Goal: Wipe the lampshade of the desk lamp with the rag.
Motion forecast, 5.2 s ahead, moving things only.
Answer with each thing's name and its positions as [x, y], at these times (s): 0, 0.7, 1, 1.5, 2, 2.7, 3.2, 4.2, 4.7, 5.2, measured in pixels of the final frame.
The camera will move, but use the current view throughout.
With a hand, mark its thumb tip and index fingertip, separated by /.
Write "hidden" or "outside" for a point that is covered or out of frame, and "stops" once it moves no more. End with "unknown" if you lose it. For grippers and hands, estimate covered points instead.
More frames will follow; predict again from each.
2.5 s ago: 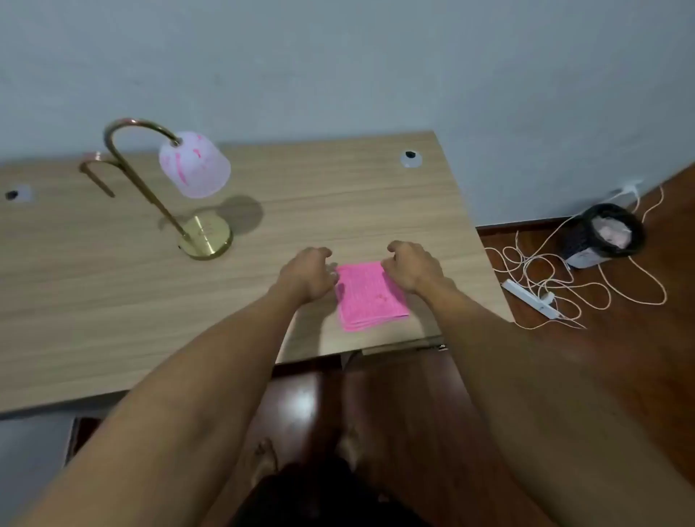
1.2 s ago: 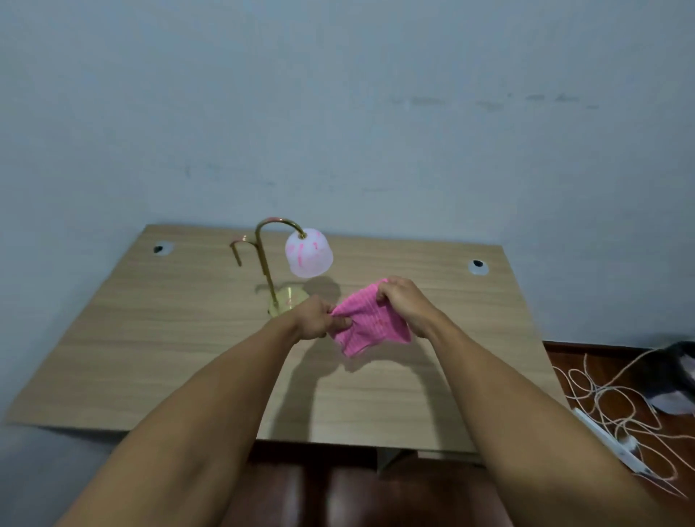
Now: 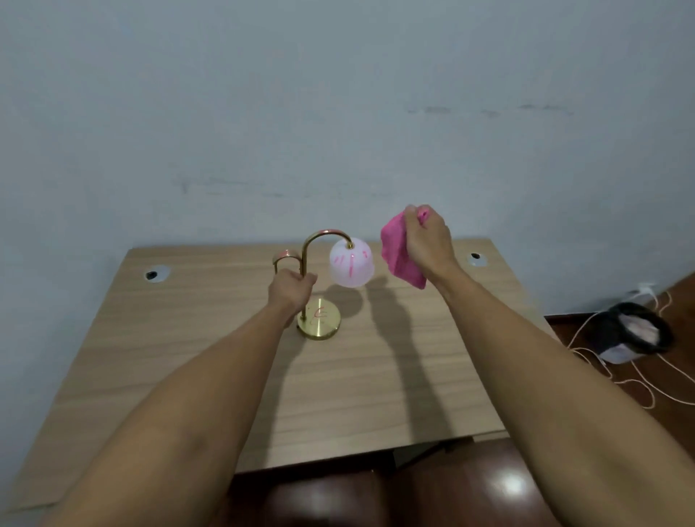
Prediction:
pink rag: [401, 249] [359, 238] [368, 241] [360, 252] [357, 264] [350, 260] [410, 278] [364, 259] [358, 245] [358, 243]
left hand: [316, 274]/[310, 288] [309, 266]/[308, 278] stops
right hand: [413, 207]/[404, 225] [359, 247]/[358, 233] [357, 252]/[357, 230] [347, 270]/[356, 241] [349, 307]/[340, 269] [331, 294]/[328, 262] [414, 273]/[400, 270] [338, 278]/[365, 251] [353, 261]/[347, 234] [358, 226]/[335, 246]

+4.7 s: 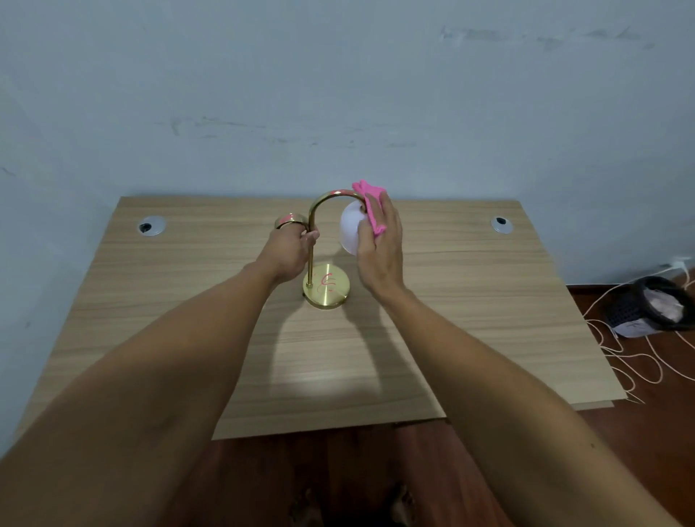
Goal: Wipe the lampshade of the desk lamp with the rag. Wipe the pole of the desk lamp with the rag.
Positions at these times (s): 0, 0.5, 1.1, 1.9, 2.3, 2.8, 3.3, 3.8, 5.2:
pink rag: [371, 206] [372, 204] [379, 225] [360, 221] [370, 228] [366, 223] [389, 274] [382, 222] [356, 200]
right hand: [365, 225]/[359, 191] [373, 183]/[345, 205] [352, 249]/[370, 213] [325, 238]/[343, 209] [375, 250]/[373, 219] [338, 263]/[341, 229] [383, 295]/[379, 280] [386, 214]/[377, 181] [337, 206]/[348, 177]

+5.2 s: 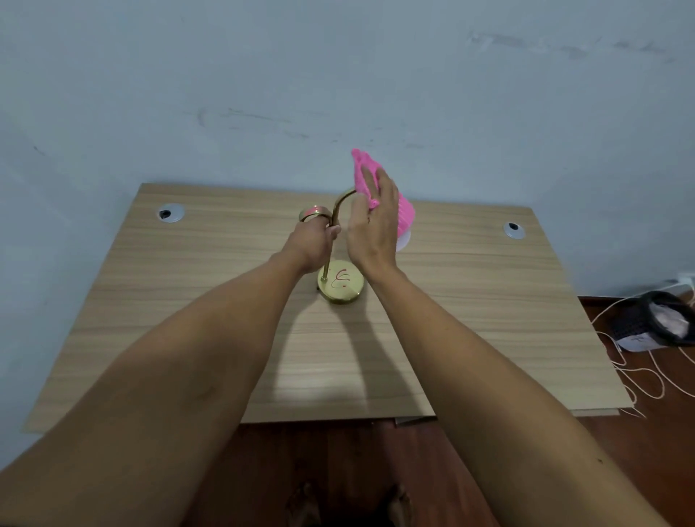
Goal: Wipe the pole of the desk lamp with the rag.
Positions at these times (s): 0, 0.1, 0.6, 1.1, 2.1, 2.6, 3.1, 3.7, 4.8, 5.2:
pink rag: [381, 195] [381, 194] [382, 192] [383, 195] [384, 192] [382, 231] [360, 204] [369, 236] [380, 173] [384, 207]
left hand: [334, 228]/[331, 235] [333, 229]/[331, 235] [328, 249]/[319, 241] [313, 227]/[311, 231] [311, 230]/[313, 233] [311, 231]/[312, 235] [310, 229]/[312, 232] stops
right hand: [363, 199]/[374, 172] [356, 197]/[366, 169] [361, 207]/[374, 168] [362, 202]/[373, 169] [362, 192]/[365, 174] [413, 225]/[391, 229] [368, 202]/[355, 211] [397, 214]/[393, 226] [410, 145]/[398, 153] [353, 218]/[358, 186]

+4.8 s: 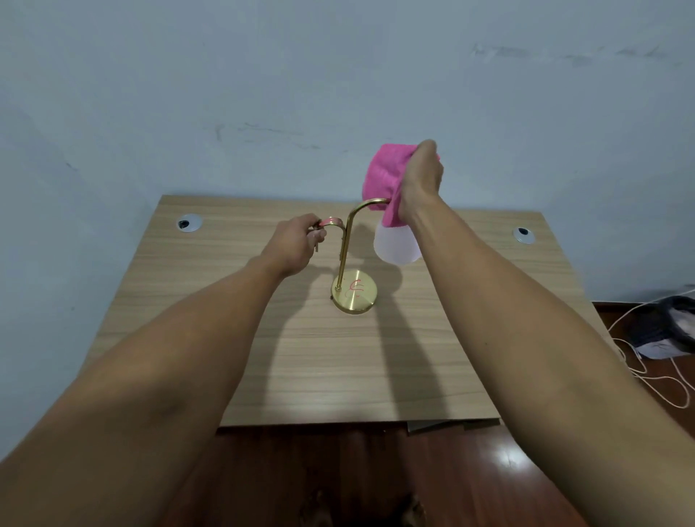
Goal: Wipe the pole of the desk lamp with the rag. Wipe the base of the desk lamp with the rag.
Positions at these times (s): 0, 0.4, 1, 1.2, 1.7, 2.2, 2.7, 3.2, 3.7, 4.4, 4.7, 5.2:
pink rag: [389, 180] [393, 213] [362, 212] [340, 234] [333, 243] [336, 239] [352, 258] [332, 246] [335, 245] [397, 308] [384, 284] [364, 283]
left hand: [317, 231]/[323, 234] [318, 232]/[321, 236] [323, 250]/[323, 246] [315, 259]/[323, 252] [321, 258]/[325, 250] [319, 260]/[326, 252] [326, 258]/[327, 252] [323, 259]/[327, 257] [318, 263]/[325, 258] [334, 295]/[315, 276] [358, 310]/[341, 281] [359, 303]/[338, 280]
right hand: [418, 153]/[406, 161] [364, 224]/[368, 193] [367, 224]/[357, 202] [316, 253]/[313, 217] [323, 269]/[316, 238] [325, 263]/[320, 237] [368, 255]/[349, 234] [336, 264]/[321, 249] [327, 267]/[318, 252] [413, 287]/[405, 288] [389, 268]/[378, 275] [358, 298]/[345, 280]

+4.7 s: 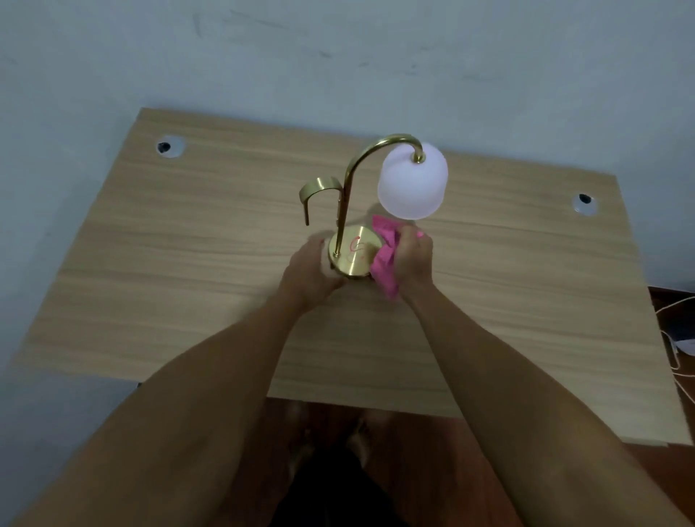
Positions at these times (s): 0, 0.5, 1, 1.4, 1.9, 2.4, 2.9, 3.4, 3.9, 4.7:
pink rag: [389, 254] [367, 245] [365, 243] [371, 248] [370, 236] [373, 253] [379, 249] [373, 262] [394, 255] [378, 237]
right hand: [398, 234]/[382, 242] [357, 264]/[345, 240] [350, 256]/[340, 240] [363, 254]/[349, 240] [355, 244]/[349, 224] [366, 267]/[350, 248] [372, 262]/[359, 246] [369, 280]/[351, 271] [384, 271]/[368, 261] [358, 263]/[344, 232]

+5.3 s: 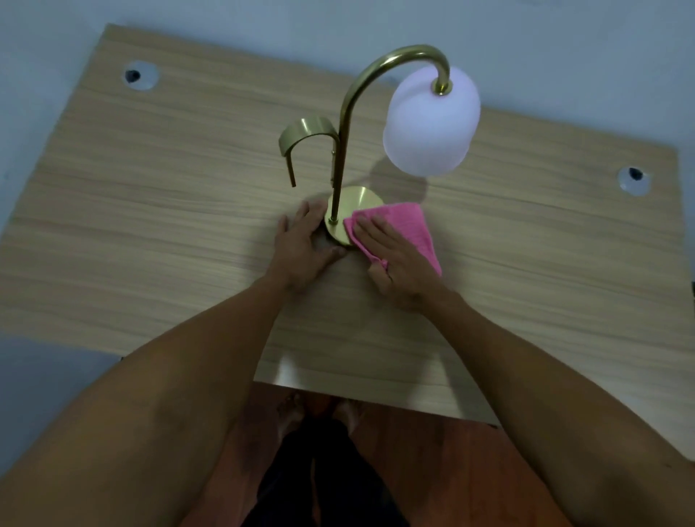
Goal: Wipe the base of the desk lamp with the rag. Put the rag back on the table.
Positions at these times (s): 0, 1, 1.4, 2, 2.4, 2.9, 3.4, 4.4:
pink rag: [395, 236] [395, 238] [365, 251] [400, 229] [365, 267] [346, 309] [360, 315] [550, 360]
left hand: [343, 247]/[324, 200] [345, 196]/[340, 207] [345, 195]/[343, 204] [345, 196]/[344, 206] [343, 197]/[343, 208] [332, 215]/[335, 248] [337, 259]/[346, 260] [529, 325]/[526, 334]
right hand: [372, 263]/[357, 224] [362, 246]/[365, 214] [341, 277]/[331, 245] [392, 192]/[386, 203] [338, 249]/[348, 241] [378, 278]/[353, 272] [392, 306]/[383, 292] [594, 339]/[577, 332]

